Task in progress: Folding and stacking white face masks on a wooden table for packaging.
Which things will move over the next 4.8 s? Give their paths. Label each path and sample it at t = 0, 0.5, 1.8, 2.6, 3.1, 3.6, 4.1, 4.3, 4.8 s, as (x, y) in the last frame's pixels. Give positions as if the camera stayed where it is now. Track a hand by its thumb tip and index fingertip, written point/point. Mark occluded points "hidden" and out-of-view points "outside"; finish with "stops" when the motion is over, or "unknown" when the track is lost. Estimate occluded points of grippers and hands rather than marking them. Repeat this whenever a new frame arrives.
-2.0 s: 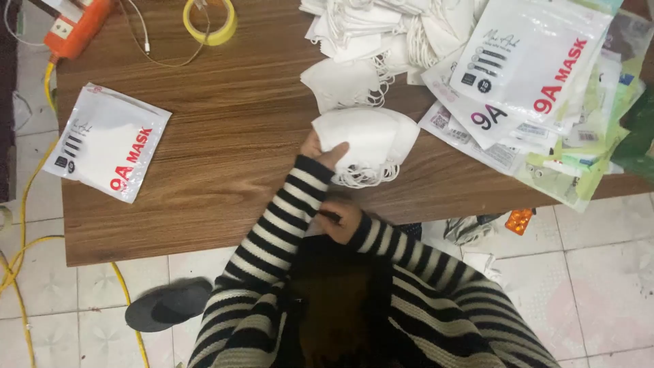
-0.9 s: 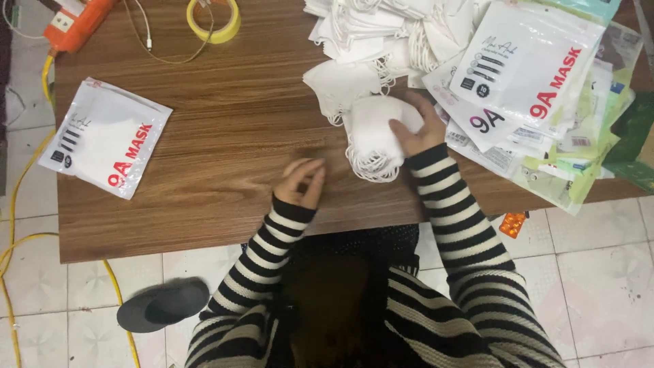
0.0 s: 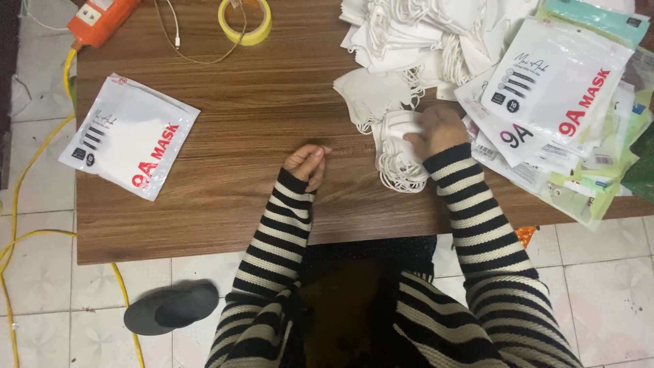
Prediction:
bunch of folded white face masks: hidden (354, 184) (343, 170) (343, 169) (344, 178) (344, 178) (346, 169) stops
white face mask: hidden hidden hidden (409, 143) (349, 179) (347, 178) hidden hidden hidden
left hand: (319, 151)/(328, 150) (333, 165)/(340, 151) (317, 150)/(319, 147) (318, 149)/(323, 147) (324, 152)/(329, 150) (325, 154)/(331, 150) (319, 151)/(322, 146) stops
right hand: (402, 135)/(420, 121) (347, 169)/(354, 160) (406, 136)/(414, 114) (411, 134)/(421, 117) (342, 160)/(346, 153) (338, 158)/(343, 153) (381, 130)/(382, 122) (404, 138)/(419, 114) (405, 128)/(414, 121)

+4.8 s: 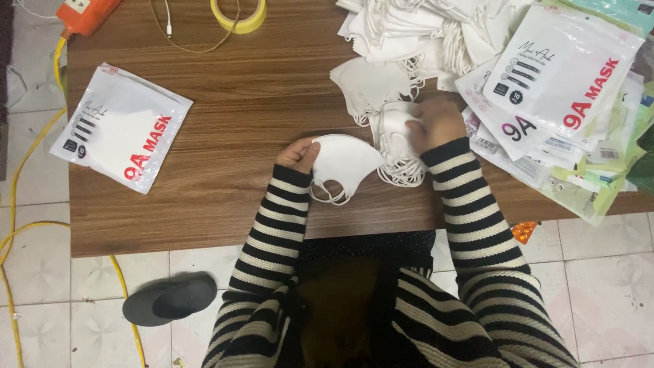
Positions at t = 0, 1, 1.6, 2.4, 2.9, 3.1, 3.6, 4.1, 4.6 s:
bunch of folded white face masks: (343, 163) (341, 167) (342, 160) (341, 158) (338, 161) (333, 166) (339, 168) (321, 154) (332, 158)
white face mask: (403, 129) (343, 168) hidden hidden hidden hidden hidden hidden hidden
white face mask: hidden hidden hidden (400, 129) (393, 146) (350, 172) (341, 168) hidden hidden
left hand: (318, 143)/(322, 138) (317, 145)/(320, 138) (312, 145)/(313, 137) (314, 142)/(317, 136) (313, 142)/(317, 137) (316, 144)/(320, 139) (315, 144)/(320, 138) (292, 128)/(304, 126) (307, 140)/(309, 131)
right hand: (405, 120)/(415, 113) (343, 145)/(347, 140) (396, 118)/(402, 107) (404, 129)/(414, 112) (394, 137)/(401, 126) (347, 156)/(349, 148) (336, 149)/(341, 147) (371, 110)/(371, 104) (411, 129)/(422, 108)

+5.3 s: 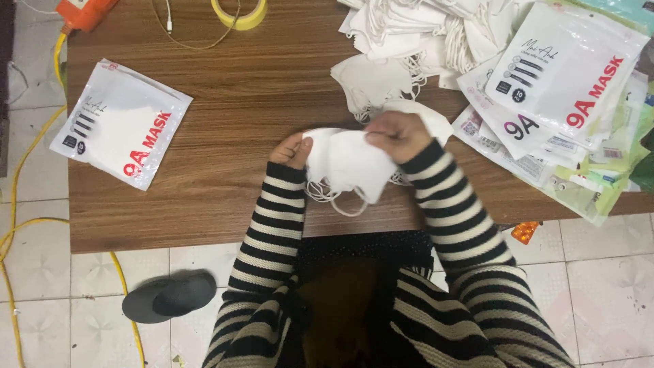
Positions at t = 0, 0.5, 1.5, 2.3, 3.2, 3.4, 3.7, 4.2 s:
bunch of folded white face masks: (327, 156) (338, 161) stops
white face mask: (360, 164) (340, 161) hidden hidden hidden hidden hidden hidden
white face mask: hidden hidden (403, 123) (406, 130) (339, 160) (338, 161) hidden hidden
right hand: (362, 136)/(364, 129) (347, 135)/(349, 130) (404, 127)/(423, 104) (417, 114)/(426, 111) (339, 140)/(347, 135) (337, 141)/(345, 136) (397, 115)/(417, 93) (403, 127)/(421, 109)

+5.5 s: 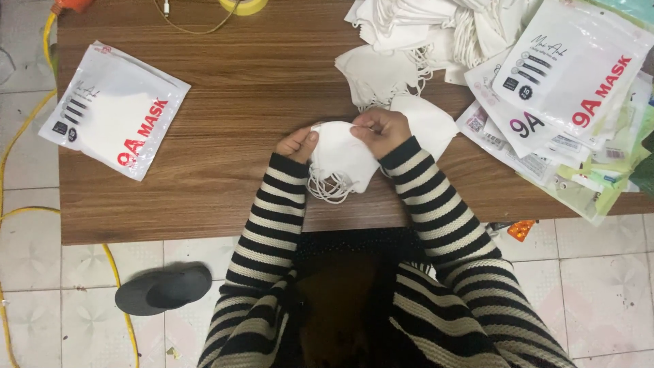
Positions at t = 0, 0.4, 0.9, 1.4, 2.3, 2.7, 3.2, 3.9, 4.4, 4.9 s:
white face mask: hidden hidden hidden hidden hidden (407, 124) (414, 129) (340, 156) hidden hidden
right hand: (350, 128)/(355, 124) (347, 130)/(351, 125) (412, 123)/(429, 95) (415, 123)/(429, 104) (413, 122)/(425, 101) (415, 123)/(421, 110) (421, 117)/(432, 108) (337, 140)/(343, 136) (409, 128)/(431, 95) (415, 122)/(424, 106)

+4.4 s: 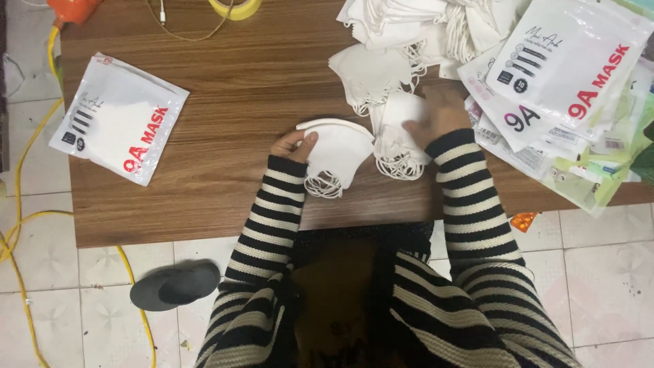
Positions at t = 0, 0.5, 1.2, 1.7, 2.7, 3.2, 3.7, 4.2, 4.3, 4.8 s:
white face mask: hidden (399, 125) (344, 155) (337, 158) hidden hidden hidden hidden hidden hidden
white face mask: hidden hidden hidden hidden hidden (398, 128) (366, 158) (342, 158) (342, 158) (355, 133)
right hand: (403, 125)/(425, 91) (408, 120)/(417, 103) (343, 135)/(350, 133) (336, 139)/(341, 133) (408, 122)/(420, 104) (413, 117)/(419, 111) (370, 132)/(373, 122) (347, 135)/(349, 132) (344, 136)/(347, 132) (372, 111)/(360, 96)

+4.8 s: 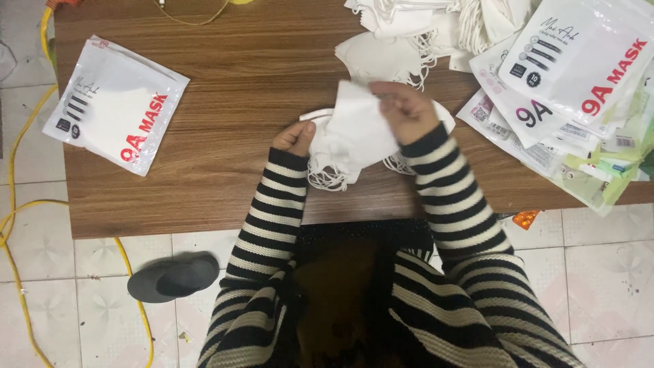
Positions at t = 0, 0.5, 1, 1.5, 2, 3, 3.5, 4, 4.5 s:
small pile of white face masks: (378, 57) (378, 57) (378, 57) (378, 57) (378, 57) (419, 89) (410, 114) (414, 75) (412, 78)
bunch of folded white face masks: (334, 149) (336, 145) (338, 149) (339, 147) (333, 138) (327, 141) (323, 129) (329, 133) (332, 133)
white face mask: (362, 125) (364, 126) (340, 153) (340, 152) hidden hidden hidden hidden hidden
left hand: (314, 122)/(319, 117) (309, 123)/(315, 120) (311, 122)/(317, 119) (321, 127)/(322, 123) (304, 120)/(308, 115) (291, 126)/(291, 120) (289, 119)/(287, 113) (296, 120)/(298, 116) (305, 120)/(305, 118)
right hand: (380, 102)/(368, 86) (386, 116)/(391, 110) (346, 131)/(349, 134) (346, 129)/(347, 128) (378, 99)/(385, 85) (436, 104)/(456, 76) (401, 159)/(404, 146) (416, 81)/(415, 69) (406, 77)/(422, 46)

